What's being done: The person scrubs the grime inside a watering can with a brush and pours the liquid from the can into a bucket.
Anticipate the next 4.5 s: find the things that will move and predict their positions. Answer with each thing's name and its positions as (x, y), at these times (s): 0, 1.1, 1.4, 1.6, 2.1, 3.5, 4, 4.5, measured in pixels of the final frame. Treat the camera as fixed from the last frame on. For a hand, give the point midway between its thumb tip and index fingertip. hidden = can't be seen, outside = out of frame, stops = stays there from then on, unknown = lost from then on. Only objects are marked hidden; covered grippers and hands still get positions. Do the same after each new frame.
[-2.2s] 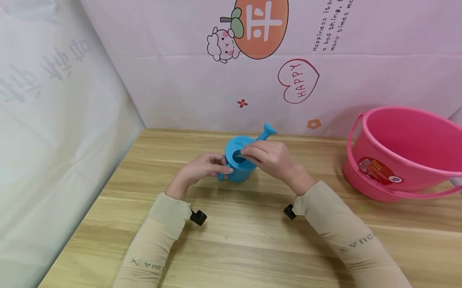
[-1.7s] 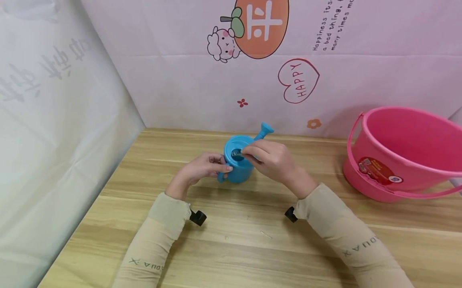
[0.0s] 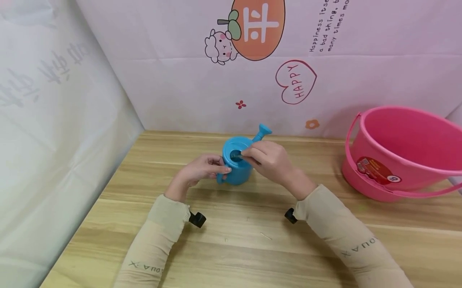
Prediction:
right hand: (247, 157) (240, 159) (242, 158) (242, 153) (237, 152) (237, 150) stops

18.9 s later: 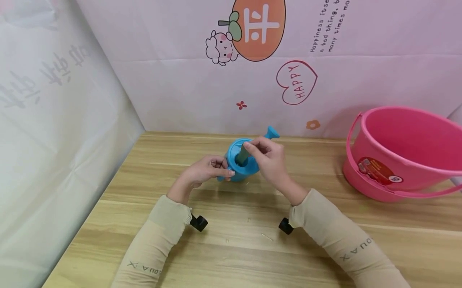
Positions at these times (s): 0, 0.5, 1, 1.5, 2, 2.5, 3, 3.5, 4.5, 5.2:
right hand: (250, 145) (254, 141) (253, 144) (254, 146) (254, 145) (251, 150) (251, 149) (249, 143) (243, 155) (245, 157)

